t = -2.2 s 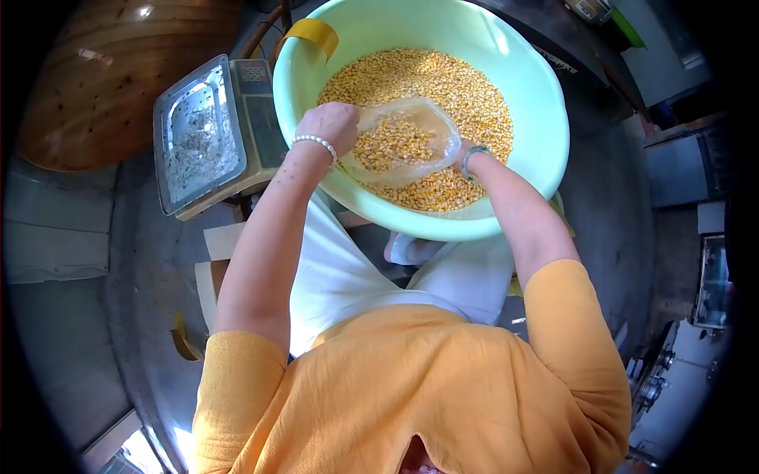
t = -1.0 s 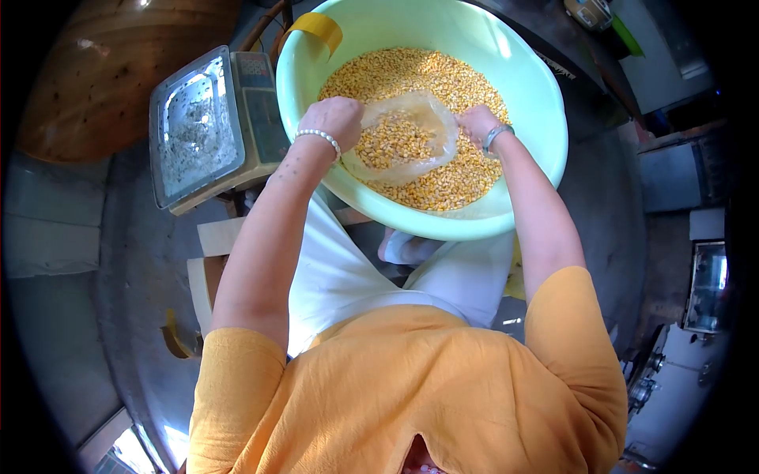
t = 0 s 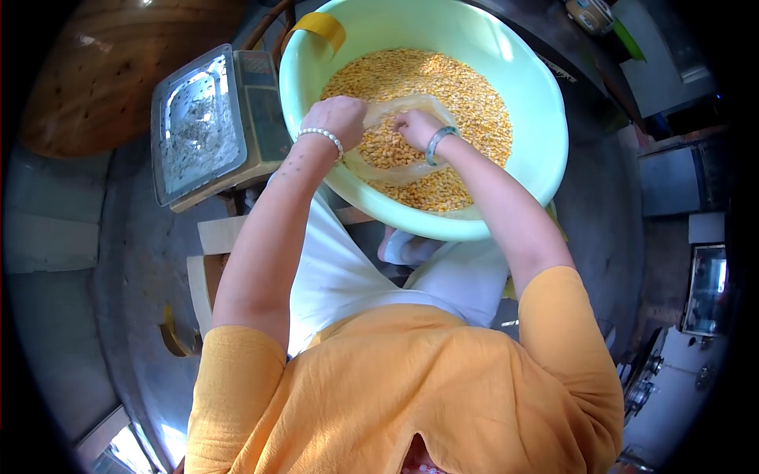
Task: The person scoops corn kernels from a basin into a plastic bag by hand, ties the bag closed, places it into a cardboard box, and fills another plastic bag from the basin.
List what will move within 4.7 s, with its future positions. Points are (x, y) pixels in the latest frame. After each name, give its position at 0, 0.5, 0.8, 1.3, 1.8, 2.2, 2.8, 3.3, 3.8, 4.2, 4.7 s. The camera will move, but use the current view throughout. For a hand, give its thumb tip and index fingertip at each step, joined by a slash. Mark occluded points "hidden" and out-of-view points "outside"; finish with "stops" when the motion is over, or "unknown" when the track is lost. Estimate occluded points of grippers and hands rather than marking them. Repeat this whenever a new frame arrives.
right hand: (400, 129)/(396, 130) (380, 178)/(369, 174) (447, 78)/(440, 72) (430, 149)/(438, 146) (432, 160)/(434, 159) (435, 151)/(441, 152) (390, 117)/(397, 123) (372, 146)/(370, 151) (447, 87)/(443, 85) (444, 151)/(449, 148) (437, 175)/(437, 168)

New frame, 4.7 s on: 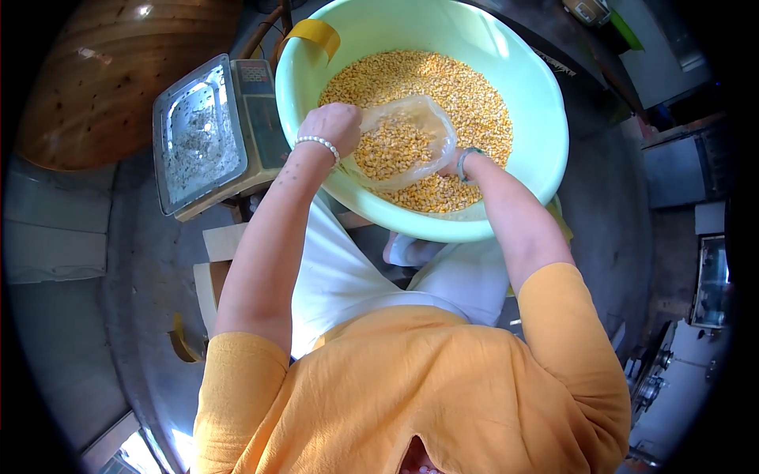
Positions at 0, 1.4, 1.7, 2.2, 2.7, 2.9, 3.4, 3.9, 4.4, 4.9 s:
right hand: (437, 176)/(437, 169) (398, 123)/(406, 124) (408, 136)/(418, 140) (418, 159)/(411, 163) (449, 93)/(445, 95) (451, 154)/(458, 150) (454, 188)/(453, 178) (448, 175)/(447, 171) (447, 157)/(454, 155) (423, 112)/(428, 118)

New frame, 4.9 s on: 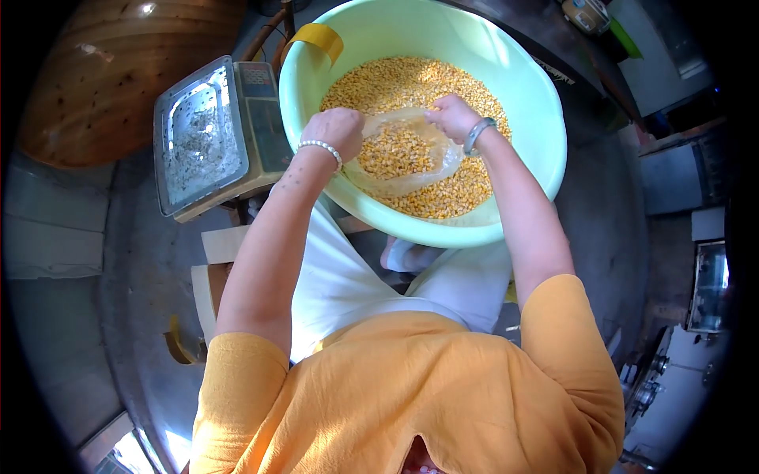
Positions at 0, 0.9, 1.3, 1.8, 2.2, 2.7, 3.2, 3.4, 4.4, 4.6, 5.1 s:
right hand: (424, 119)/(429, 125) (409, 131)/(402, 135) (457, 106)/(447, 105) (444, 164)/(448, 165) (430, 174)/(432, 173) (439, 161)/(439, 169) (447, 121)/(452, 133) (430, 104)/(434, 122) (407, 143)/(405, 146) (407, 148)/(397, 145) (405, 130)/(393, 129)

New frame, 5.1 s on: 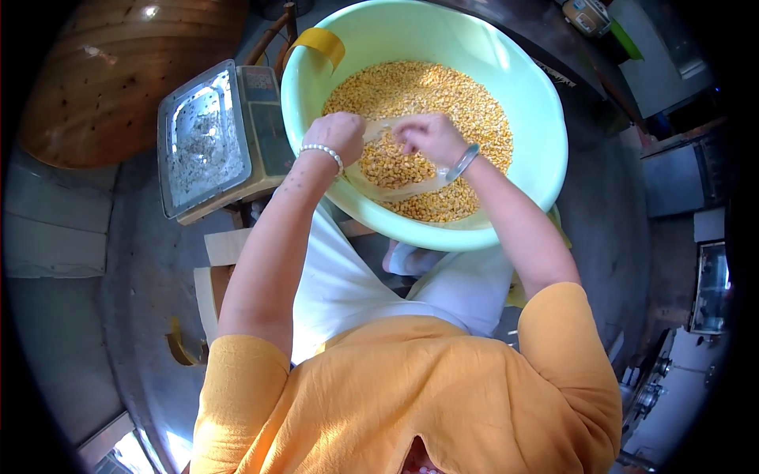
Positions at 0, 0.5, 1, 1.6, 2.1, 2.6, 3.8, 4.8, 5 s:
right hand: (406, 134)/(394, 133) (449, 188)/(453, 183) (448, 207)/(446, 191) (448, 174)/(453, 172) (422, 107)/(430, 123) (389, 156)/(401, 159) (437, 157)/(435, 162) (436, 174)/(441, 178) (452, 151)/(457, 158)

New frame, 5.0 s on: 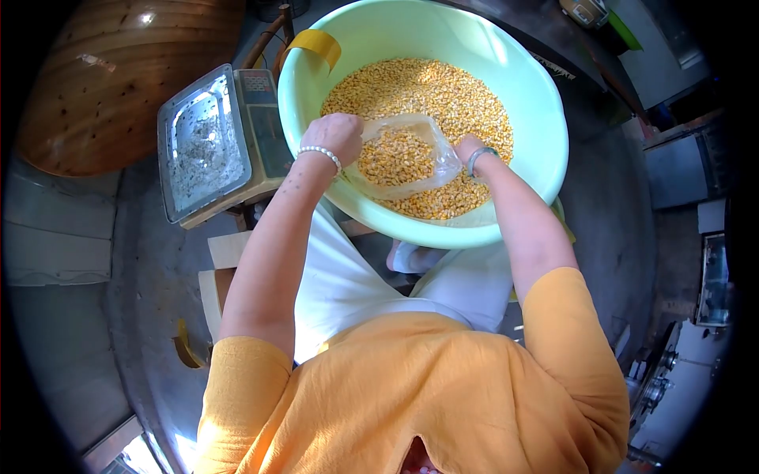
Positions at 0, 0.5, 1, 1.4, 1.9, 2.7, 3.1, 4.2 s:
right hand: (452, 147)/(458, 154) (388, 128)/(399, 136) (388, 144)/(387, 140) (437, 113)/(426, 115) (461, 161)/(467, 161) (439, 190)/(445, 185) (455, 163)/(461, 162) (414, 120)/(411, 112)

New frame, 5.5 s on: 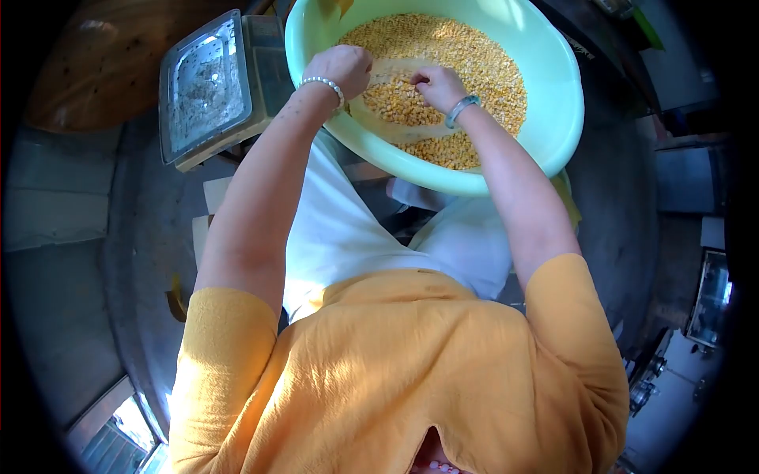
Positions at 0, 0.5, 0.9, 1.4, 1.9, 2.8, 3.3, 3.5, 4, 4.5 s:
clear plastic bag of corn kernels: (400, 103) (402, 100) (415, 95) (381, 17) (171, 54) (182, 79) stops
left hand: (363, 71)/(360, 72) (378, 80)/(359, 52) (373, 64)/(367, 68) outside (94, 61)/(102, 63) (158, 97)/(146, 73) (202, 136)/(193, 115) (267, 146)/(257, 125) (425, 147)/(416, 120) (412, 144)/(404, 133)
right hand: (418, 83)/(412, 82) (430, 72)/(438, 50) (454, 68)/(456, 77) outside outside/(193, 3) (183, 75)/(181, 76) (204, 73)/(194, 70) (302, 155)/(303, 150) (357, 181)/(321, 154) (353, 158)/(337, 133)

